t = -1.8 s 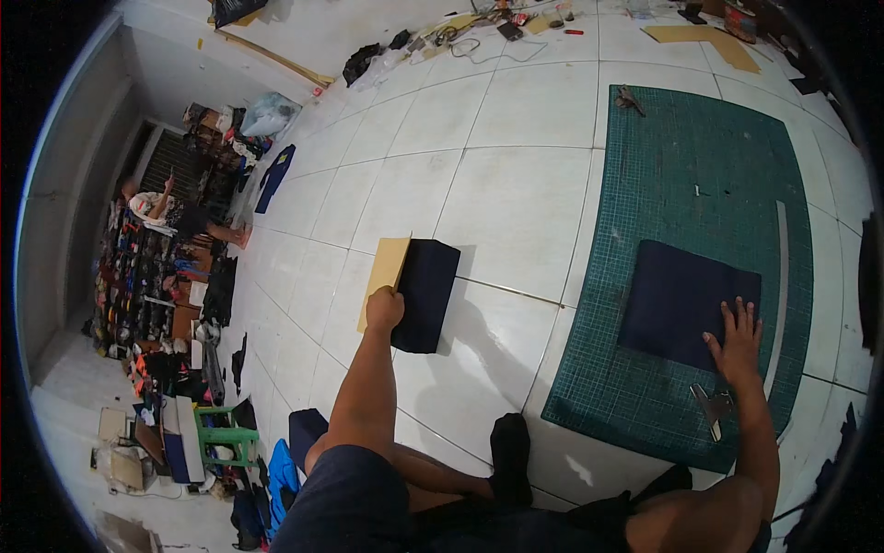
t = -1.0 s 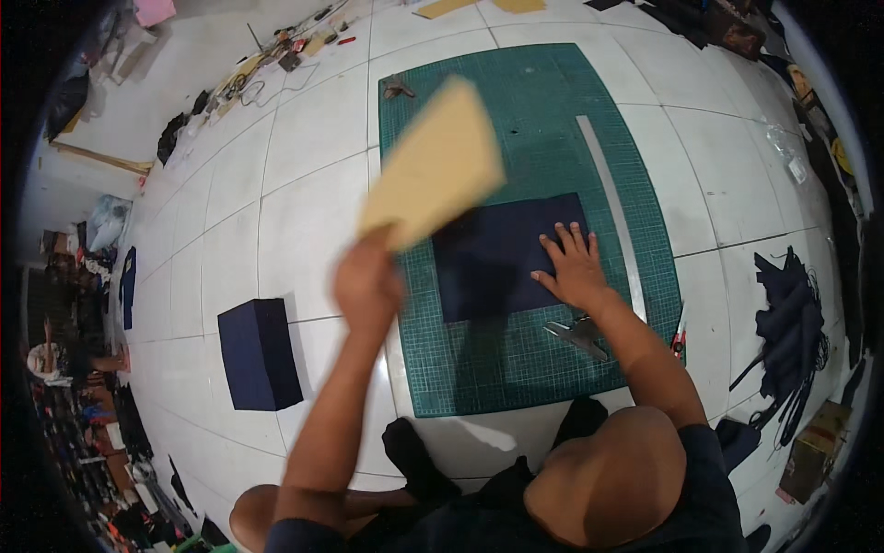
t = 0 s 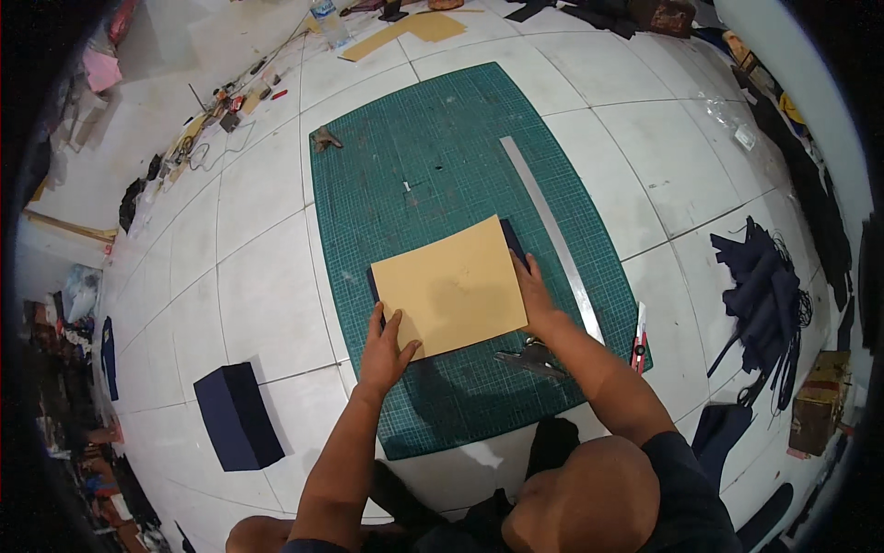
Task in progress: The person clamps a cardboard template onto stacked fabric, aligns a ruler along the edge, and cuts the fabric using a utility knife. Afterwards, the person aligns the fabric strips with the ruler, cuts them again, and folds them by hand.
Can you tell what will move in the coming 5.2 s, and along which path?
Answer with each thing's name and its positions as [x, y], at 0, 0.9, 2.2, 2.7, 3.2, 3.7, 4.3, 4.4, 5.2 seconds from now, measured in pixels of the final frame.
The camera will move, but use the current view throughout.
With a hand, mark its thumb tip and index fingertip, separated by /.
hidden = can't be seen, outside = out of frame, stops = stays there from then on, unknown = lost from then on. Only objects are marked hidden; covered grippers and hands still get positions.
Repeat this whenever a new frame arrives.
left hand: [416, 341]/[396, 308] [415, 336]/[393, 302] [419, 341]/[395, 298] [402, 326]/[392, 300] [404, 330]/[390, 292] [407, 335]/[398, 299] [421, 351]/[402, 303] [420, 355]/[400, 305] [415, 364]/[401, 307]
right hand: [488, 293]/[484, 257] [530, 307]/[516, 278] [531, 305]/[512, 267] [530, 309]/[507, 262] [534, 308]/[515, 259] [536, 308]/[520, 267] [540, 318]/[524, 282] stops

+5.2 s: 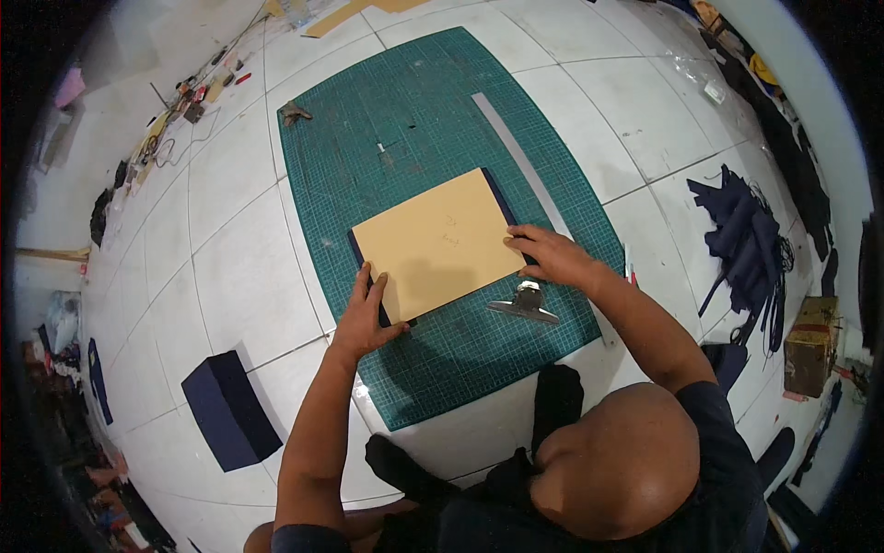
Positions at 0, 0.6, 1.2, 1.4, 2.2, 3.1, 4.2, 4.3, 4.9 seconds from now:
tan cardboard template: [438, 243] [435, 240] [436, 240] [436, 240] [436, 240] [437, 236] [415, 236] stops
navy fabric stack: [500, 199] [500, 199] [500, 199] [500, 199] [500, 199] [507, 220] [492, 219] stops
large metal bulldog clip: [525, 303] [525, 303] [522, 300] [516, 314] [481, 340] [473, 290] stops
long steel ruler: [548, 207] [548, 207] [548, 207] [548, 207] [548, 207] [548, 207] [490, 224] [493, 225] [490, 232]
left hand: [405, 328]/[384, 271] [414, 318]/[410, 272] [430, 301]/[431, 275] [428, 297]/[428, 275] [429, 299]/[428, 270] [436, 312]/[440, 272] [481, 245]/[463, 190] stops
right hand: [524, 270]/[507, 237] [533, 256]/[505, 239] [531, 298]/[532, 273] [530, 312]/[534, 296] [496, 339]/[501, 345] [490, 308]/[490, 316] [552, 352]/[554, 353] stops

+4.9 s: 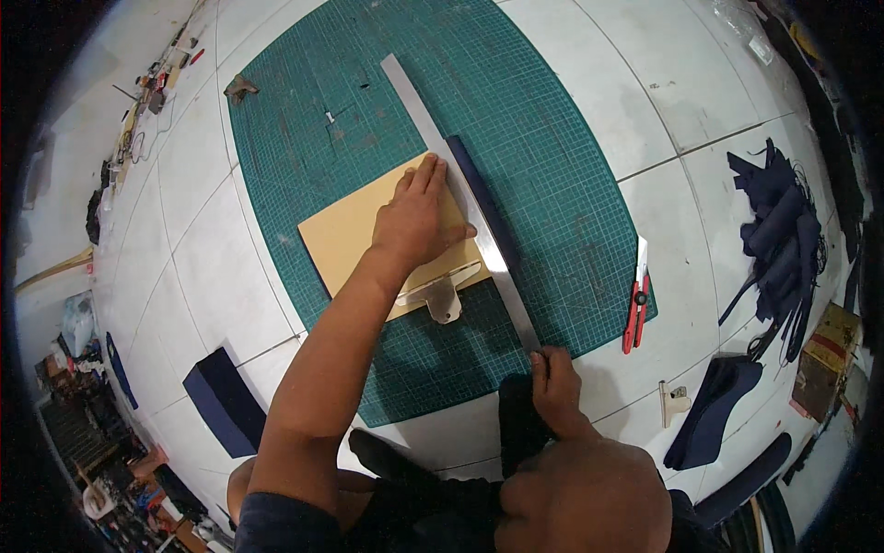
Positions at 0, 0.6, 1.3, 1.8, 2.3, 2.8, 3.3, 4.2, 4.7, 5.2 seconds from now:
red utility knife: [638, 299] [638, 299] [638, 299] [638, 299] [638, 299] [642, 288] [488, 192] [493, 227] [553, 313] [503, 155]
left hand: [465, 231]/[439, 157] [465, 229]/[438, 155] [466, 229]/[439, 153] [471, 249]/[437, 156] [476, 251]/[439, 155] [477, 249]/[437, 157] [484, 251]/[445, 163] stops
right hand: [536, 354]/[539, 348] [532, 355]/[538, 349] [532, 353]/[537, 348] [532, 354]/[538, 351] [533, 353]/[540, 348] [631, 310]/[645, 300] [496, 227]/[508, 207] [511, 263]/[520, 248] [559, 347]/[570, 330] [491, 199]/[507, 186]

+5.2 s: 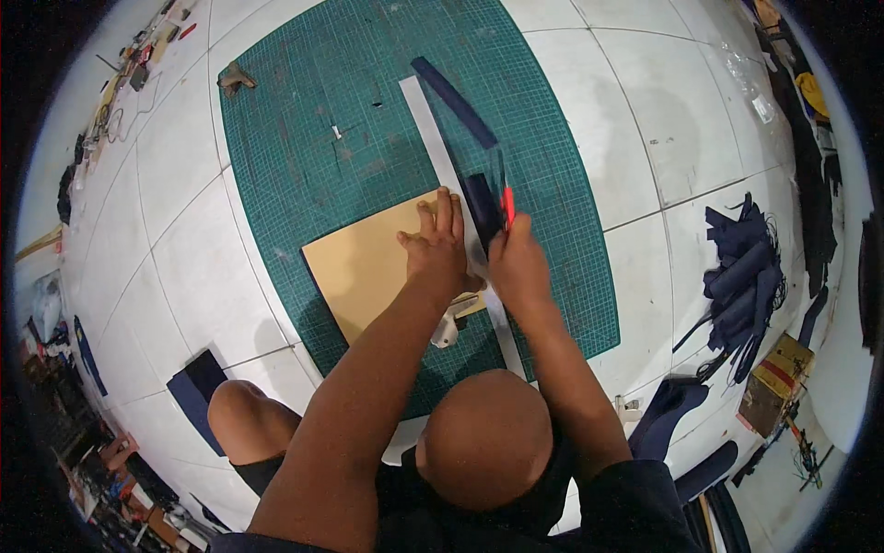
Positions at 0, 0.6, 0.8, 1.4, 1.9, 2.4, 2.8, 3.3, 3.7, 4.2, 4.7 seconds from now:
red utility knife: [507, 199] [467, 205] [477, 235] [544, 281] [536, 207] [475, 217] [468, 219] [524, 313] [508, 283] [465, 98] [540, 176]
narrow navy fabric strip: [456, 101] [456, 101] [456, 101] [456, 101] [456, 101] [456, 101] [456, 101] [456, 101] [456, 101] [447, 91] [539, 146]
wide navy fabric offcut: hidden hidden hidden [487, 235] [493, 229] [491, 211] [491, 211] [491, 211] [501, 231] [560, 221] [527, 218]
right hand: [489, 236]/[505, 225] [473, 234]/[483, 219] [490, 267]/[496, 254] [527, 312]/[544, 301] [504, 234]/[532, 224] [477, 249]/[491, 240] [476, 257]/[486, 241] [527, 350]/[539, 338] [512, 317]/[523, 307] [467, 131]/[488, 119] [536, 203]/[557, 179]

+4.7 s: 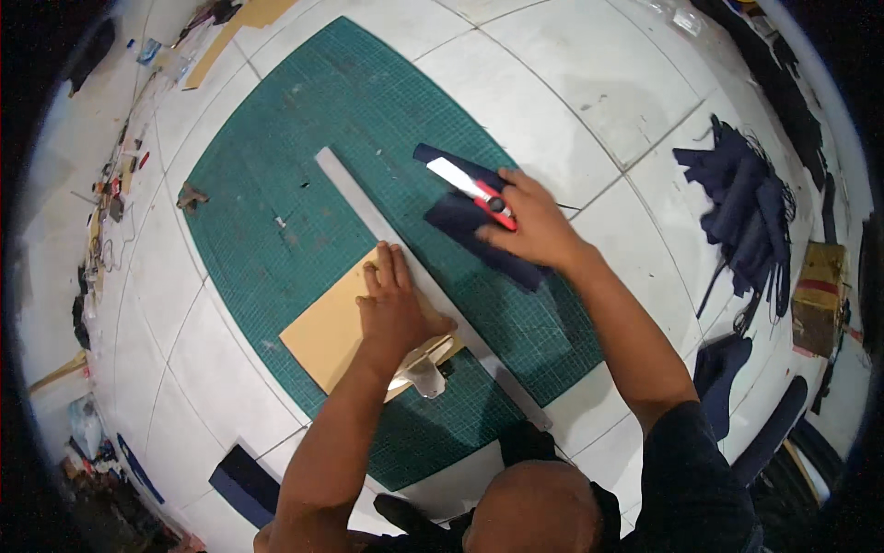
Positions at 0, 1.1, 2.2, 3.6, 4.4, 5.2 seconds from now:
tan cardboard template: [347, 326] [347, 326] [383, 340] [364, 327] [372, 338] [357, 360]
navy fabric stack: hidden hidden [460, 306] [428, 300] [402, 274] [415, 304]
long steel ruler: [431, 289] [429, 281] [504, 221] [496, 207] [485, 254] [485, 254]
red utility knife: [479, 195] [507, 345] [571, 282] [571, 281] [586, 316] [586, 316]
left hand: [448, 324]/[390, 244] [387, 307]/[392, 278] [392, 288]/[423, 264] [325, 356]/[318, 359] [346, 364]/[334, 372] [376, 337]/[341, 333]
right hand: [485, 223]/[496, 191] [494, 369]/[515, 345] [544, 301]/[568, 286] [549, 299]/[570, 287] [433, 336]/[431, 291] [411, 320]/[410, 265]

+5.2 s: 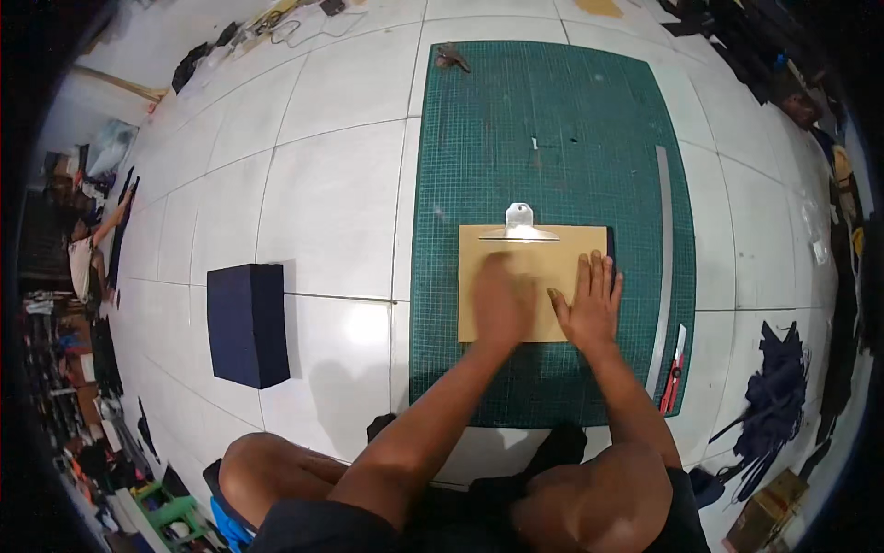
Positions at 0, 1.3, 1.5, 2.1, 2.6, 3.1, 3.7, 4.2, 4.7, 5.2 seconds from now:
long steel ruler: [666, 276] [651, 288] [638, 275] [593, 270] [595, 268] [599, 271] [602, 278] stops
left hand: [529, 280]/[502, 256] [569, 301]/[574, 235] [560, 300]/[571, 234] [558, 302]/[572, 232] [557, 301]/[573, 229] [557, 300]/[572, 229] [558, 299]/[572, 229] [563, 307]/[571, 230] unknown
right hand: [553, 291]/[583, 254] [621, 414]/[629, 406] [602, 398]/[605, 398] [569, 393]/[574, 392] stops

